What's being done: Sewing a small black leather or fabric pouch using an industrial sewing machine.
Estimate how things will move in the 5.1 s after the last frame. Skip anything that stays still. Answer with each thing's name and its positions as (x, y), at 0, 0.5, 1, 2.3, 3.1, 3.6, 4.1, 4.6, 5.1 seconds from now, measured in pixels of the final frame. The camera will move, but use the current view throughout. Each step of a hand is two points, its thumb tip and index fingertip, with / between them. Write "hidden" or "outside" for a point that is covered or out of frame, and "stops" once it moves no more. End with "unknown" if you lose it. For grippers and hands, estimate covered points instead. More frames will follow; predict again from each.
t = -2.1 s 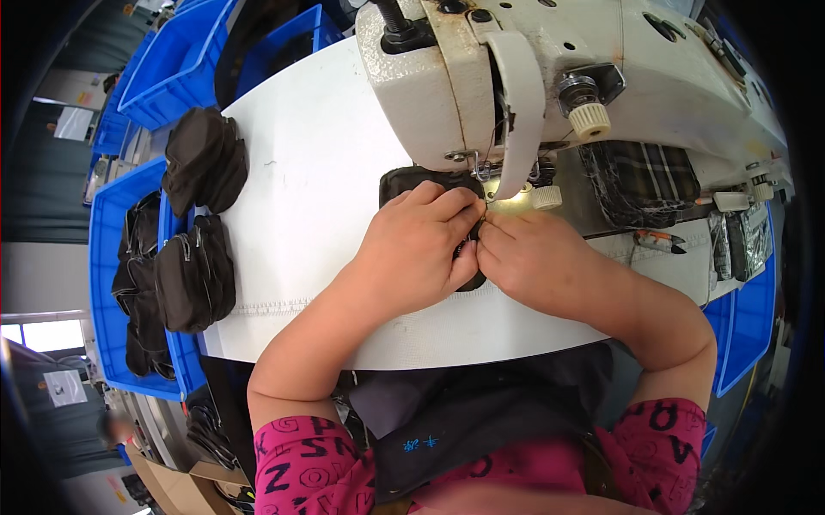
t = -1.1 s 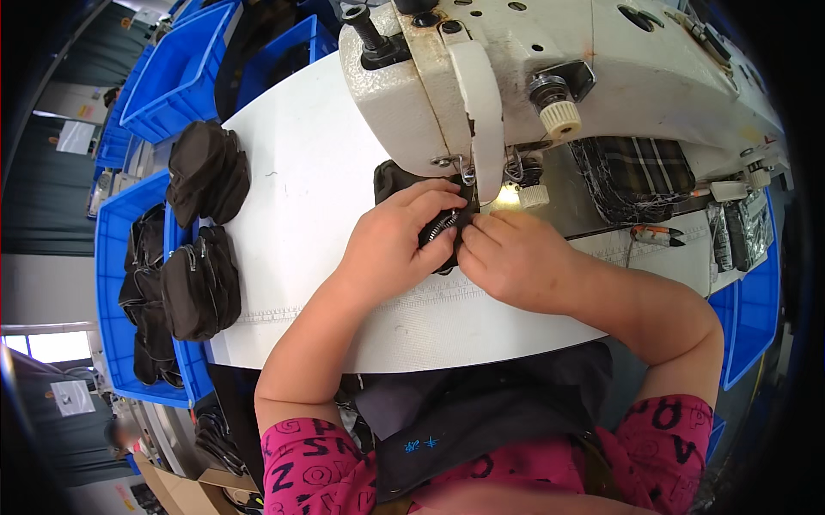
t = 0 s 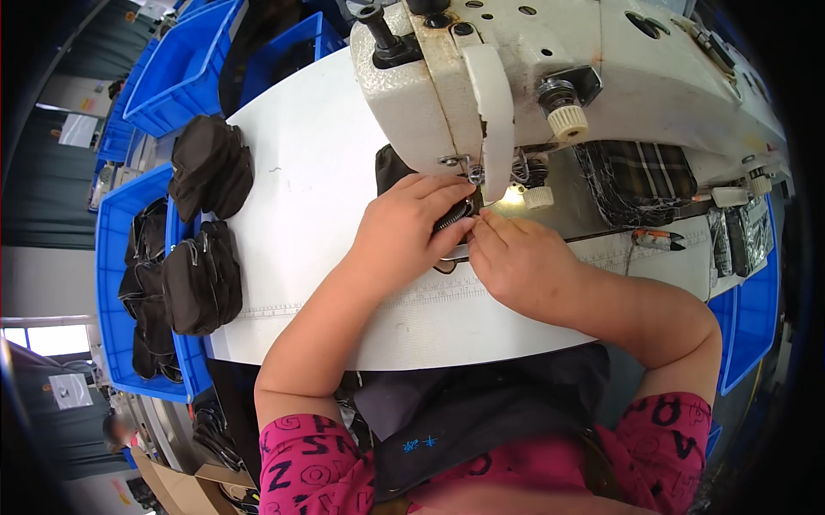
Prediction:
small black zippered pouch: (425, 200) (423, 206) (422, 203) (416, 195) (407, 190) (408, 187) (403, 190) (400, 197) (412, 207)
left hand: (457, 220)/(461, 195) (440, 245)/(452, 232) (452, 221)/(466, 204) (453, 224)/(471, 205) (459, 219)/(473, 197) (455, 225)/(467, 201) (458, 210)/(466, 188) (450, 206)/(451, 185) (428, 216)/(443, 179)
right hand: (490, 262)/(484, 238) (493, 267)/(488, 253) (492, 258)/(479, 237) (496, 253)/(479, 231) (495, 246)/(483, 224) (498, 247)/(485, 227) (502, 234)/(485, 212) (501, 239)/(472, 214) (492, 247)/(464, 230)

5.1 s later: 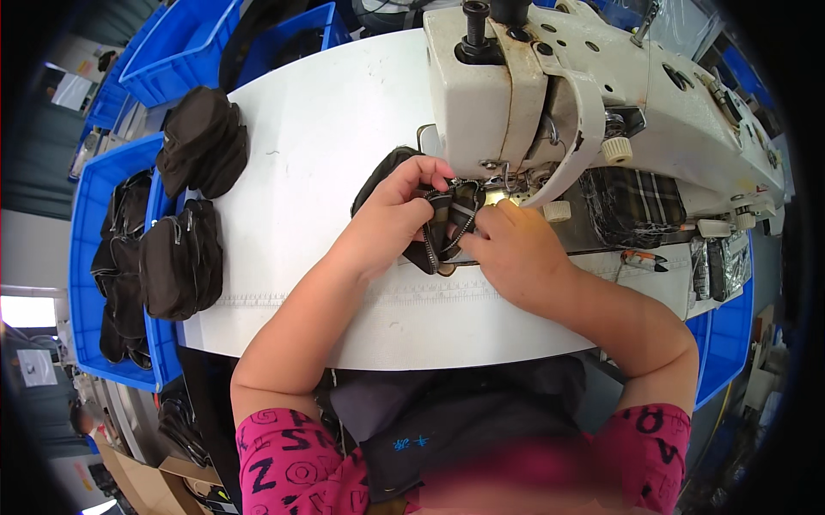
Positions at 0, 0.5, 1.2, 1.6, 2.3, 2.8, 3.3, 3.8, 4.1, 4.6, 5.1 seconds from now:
left hand: (431, 217)/(451, 182) (435, 252)/(455, 225) (448, 222)/(478, 196) (452, 227)/(470, 212) (460, 234)/(478, 210) (460, 235)/(473, 214) (459, 239)/(477, 214) (462, 235)/(478, 201) (429, 223)/(454, 197) (448, 244)/(459, 211) (457, 236)/(466, 217)
right hand: (488, 254)/(464, 235) (481, 269)/(463, 242) (473, 273)/(463, 242) (475, 278)/(465, 245) (490, 271)/(480, 240) (495, 271)/(484, 247) (498, 267)/(480, 238) (499, 256)/(488, 234) (487, 262)/(472, 233) (495, 269)/(482, 241) (492, 270)/(484, 249)

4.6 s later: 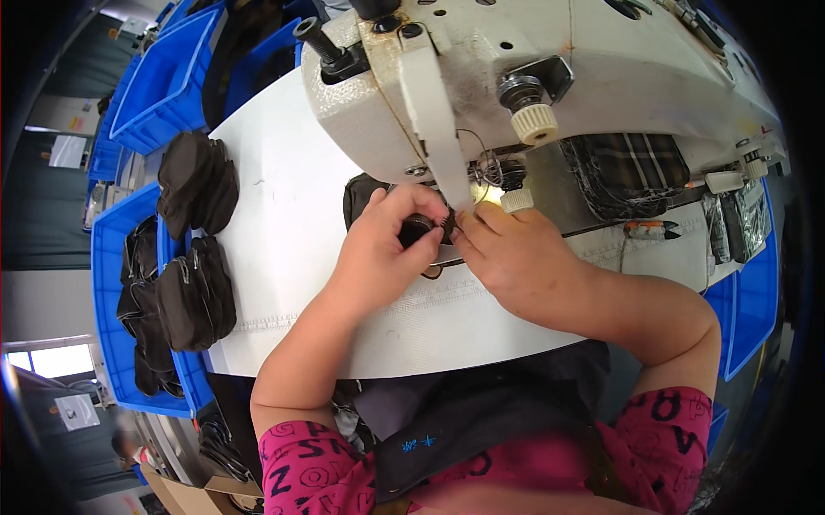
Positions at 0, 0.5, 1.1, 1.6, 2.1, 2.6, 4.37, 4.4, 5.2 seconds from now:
left hand: (433, 245)/(438, 210) (443, 235)/(446, 214) (445, 233)/(451, 219) (451, 240)/(459, 224) (452, 233)/(457, 215) (445, 227)/(447, 208) (445, 234)/(452, 195) (446, 235)/(453, 197) (428, 196)/(420, 179)
right hand: (487, 263)/(469, 236) (486, 263)/(474, 243) (487, 267)/(479, 250) (492, 268)/(485, 255) (491, 259)/(479, 242) (488, 244)/(478, 229) (493, 236)/(484, 227) (493, 236)/(486, 228) (493, 234)/(492, 230)

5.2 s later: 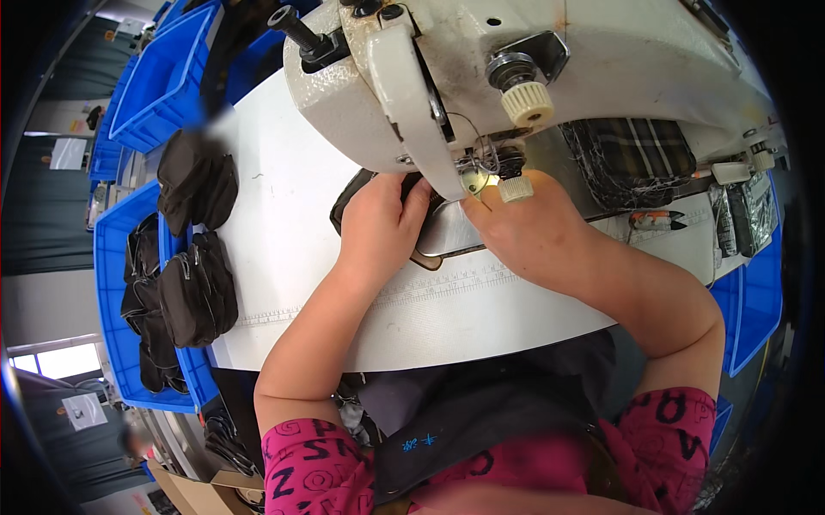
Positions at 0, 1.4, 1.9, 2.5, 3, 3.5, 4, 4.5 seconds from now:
left hand: (427, 186)/(419, 169) (442, 200)/(434, 186) (428, 192)/(429, 179) (436, 198)/(439, 184) (442, 189)/(442, 180) (440, 201)/(446, 188) (443, 214)/(452, 195) (455, 216)/(458, 187)
right hand: (495, 224)/(493, 220) (486, 228)/(487, 226) (491, 214)/(466, 190) (489, 210)/(466, 188) (497, 222)/(473, 198) (493, 217)/(486, 210) (497, 207)/(481, 193) (499, 200)/(487, 191)

